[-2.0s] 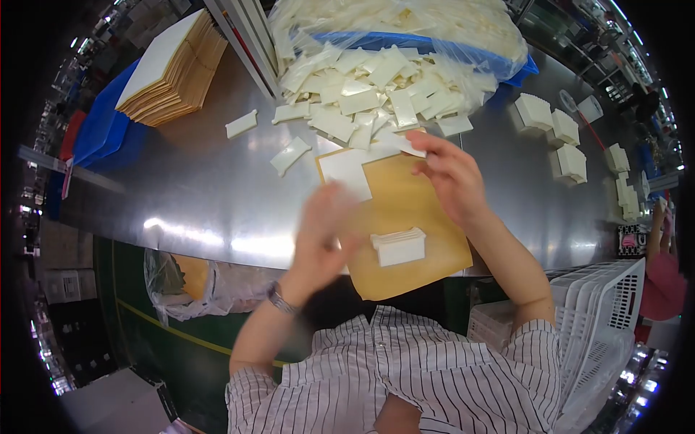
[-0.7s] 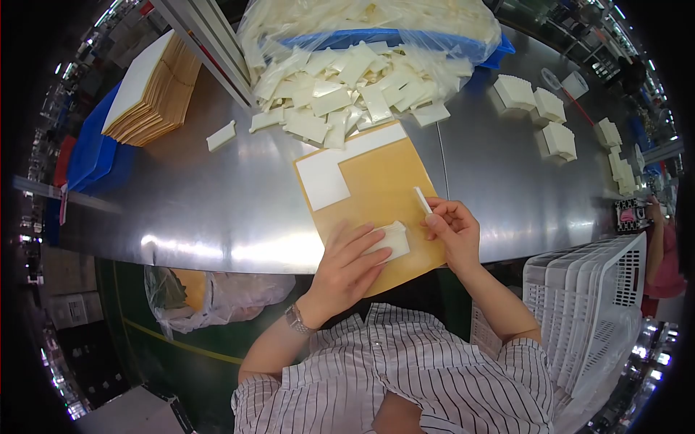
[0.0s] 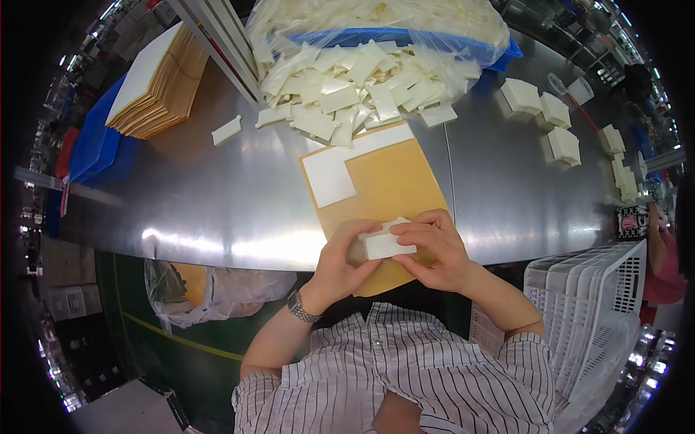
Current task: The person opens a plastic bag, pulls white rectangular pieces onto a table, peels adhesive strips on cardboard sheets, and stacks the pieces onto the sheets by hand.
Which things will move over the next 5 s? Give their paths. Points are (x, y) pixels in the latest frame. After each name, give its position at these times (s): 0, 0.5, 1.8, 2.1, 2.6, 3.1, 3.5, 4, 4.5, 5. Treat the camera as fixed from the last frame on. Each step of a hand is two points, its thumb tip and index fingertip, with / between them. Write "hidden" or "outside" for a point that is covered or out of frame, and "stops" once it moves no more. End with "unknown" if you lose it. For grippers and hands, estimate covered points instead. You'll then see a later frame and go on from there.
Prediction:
white adhesive pad: (335, 192) (335, 192) (318, 182) (353, 146) (428, 172) (430, 180) (430, 183) (428, 178) (434, 183) (432, 185)
glossy white plastic piece: (226, 130) (226, 130) (226, 130) (226, 130) (226, 130) (226, 130) (226, 130) (224, 146) (312, 230) (384, 232)
left hand: (379, 259)/(371, 225) (382, 257)/(376, 232) (377, 257)/(387, 243) (378, 255)/(386, 243) (370, 257)/(381, 246) (371, 259)/(377, 232) (314, 206)/(303, 179) (226, 156)/(224, 145) (314, 253)/(301, 242) (378, 262)/(381, 247)
right hand: (400, 257)/(403, 240) (397, 256)/(399, 240) (328, 183)/(319, 166) (363, 129)/(356, 121) (437, 166)/(432, 153) (432, 182)/(437, 155) (427, 194)/(442, 187) (425, 203)/(441, 199) (431, 202)/(438, 208) (429, 204)/(433, 199)

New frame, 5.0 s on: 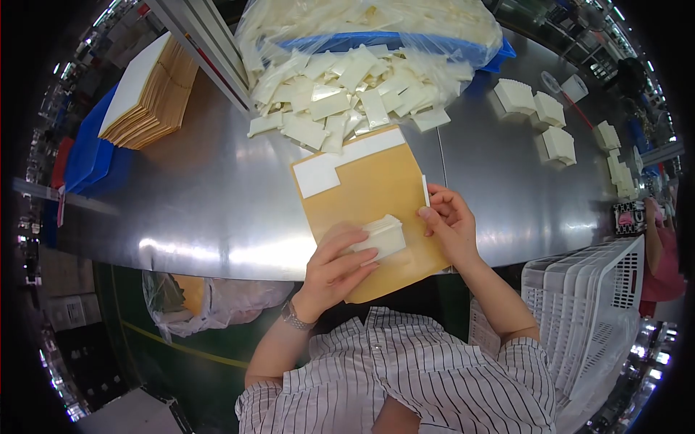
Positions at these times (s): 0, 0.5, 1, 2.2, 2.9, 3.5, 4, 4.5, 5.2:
white adhesive pad: (426, 192) (388, 242) (379, 242) (379, 234) (377, 234) (377, 234) (377, 234) (377, 234) hidden
glossy white plastic piece: (378, 241) (359, 248) hidden hidden hidden hidden hidden hidden hidden
white adhesive pad: (318, 182) (318, 182) (318, 182) (318, 182) (318, 182) (383, 114) (451, 185) (434, 192) (423, 195)
glossy white plastic piece: (304, 130) (304, 130) (304, 130) (304, 130) (304, 130) (304, 130) (302, 124) (324, 229) (374, 233)
left hand: (373, 270)/(375, 256) (364, 260)/(361, 237) (367, 258)/(357, 228) (366, 253)/(374, 236) (363, 251)/(373, 236) (361, 259)/(359, 229) (307, 142)/(323, 119) (328, 250)/(312, 247) (367, 255)/(373, 241)
right hand: (423, 211)/(427, 206) (401, 253)/(401, 235) (391, 255)/(392, 237) (396, 222)/(392, 218) (387, 215)/(375, 192) (399, 108)/(387, 107) (455, 195)/(463, 163) (426, 217)/(444, 202) (432, 218)/(439, 207)

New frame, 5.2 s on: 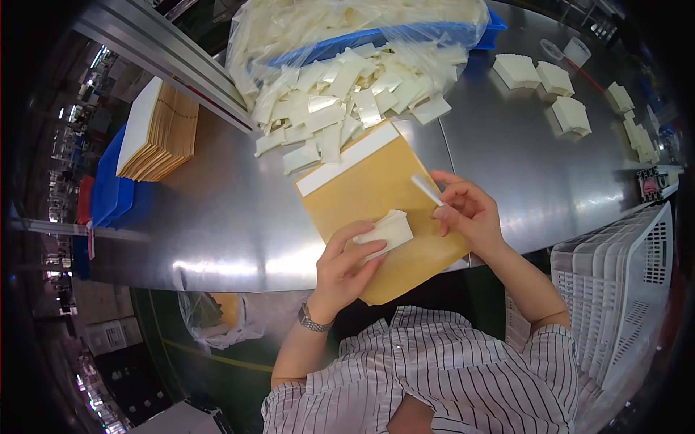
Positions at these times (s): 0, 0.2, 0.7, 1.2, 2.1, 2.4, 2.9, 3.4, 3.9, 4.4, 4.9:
white adhesive pad: (428, 191) (401, 230) (385, 239) (385, 237) (380, 242) (380, 242) (380, 242) (380, 242) hidden hidden hidden
glossy white plastic piece: (384, 235) (367, 243) hidden hidden hidden hidden hidden hidden hidden hidden hidden
white adhesive pad: (315, 180) (315, 180) (315, 180) (315, 180) (313, 179) (333, 109) (425, 167) (434, 185) (425, 182) (402, 235) (381, 244)
glossy white plastic piece: (301, 157) (301, 157) (301, 157) (301, 157) (301, 157) (301, 157) (294, 152) (279, 206) (387, 243) (370, 246) hidden
left hand: (378, 258)/(381, 244) (374, 255)/(361, 226) (373, 257)/(357, 225) (377, 256)/(372, 240) (370, 260)/(382, 245) (376, 264)/(381, 242) (280, 172)/(276, 144) (269, 223)/(276, 207) (372, 270)/(383, 256) (372, 260)/(362, 232) (370, 261)/(357, 229)
right hand: (439, 214)/(444, 202) (420, 240)/(421, 225) (402, 251)/(400, 238) (405, 245)/(401, 221) (326, 173)/(324, 153) (344, 114)/(345, 113) (437, 171)/(432, 157) (431, 205)/(445, 185) (430, 204)/(435, 193) (416, 248)/(414, 227) (397, 256)/(394, 237)

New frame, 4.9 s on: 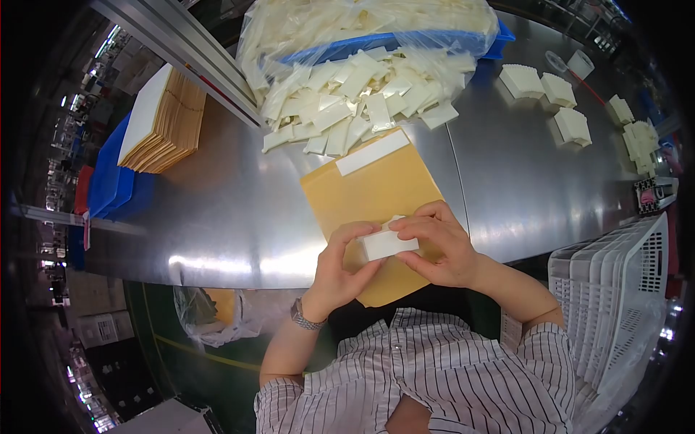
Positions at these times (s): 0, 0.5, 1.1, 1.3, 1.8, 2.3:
white adhesive pad: (354, 162) (354, 162) (354, 162) (354, 162) (385, 110) (442, 178)
left hand: (377, 260)/(367, 228) (380, 260)/(376, 243) (383, 261)/(389, 245) (381, 260)/(388, 245) (381, 262)/(384, 243) (329, 132)/(329, 111)
right hand: (405, 256)/(404, 236) (404, 255)/(404, 230) (411, 243)/(405, 216) (390, 189)/(390, 173) (401, 108)/(398, 108) (450, 190)/(450, 174)

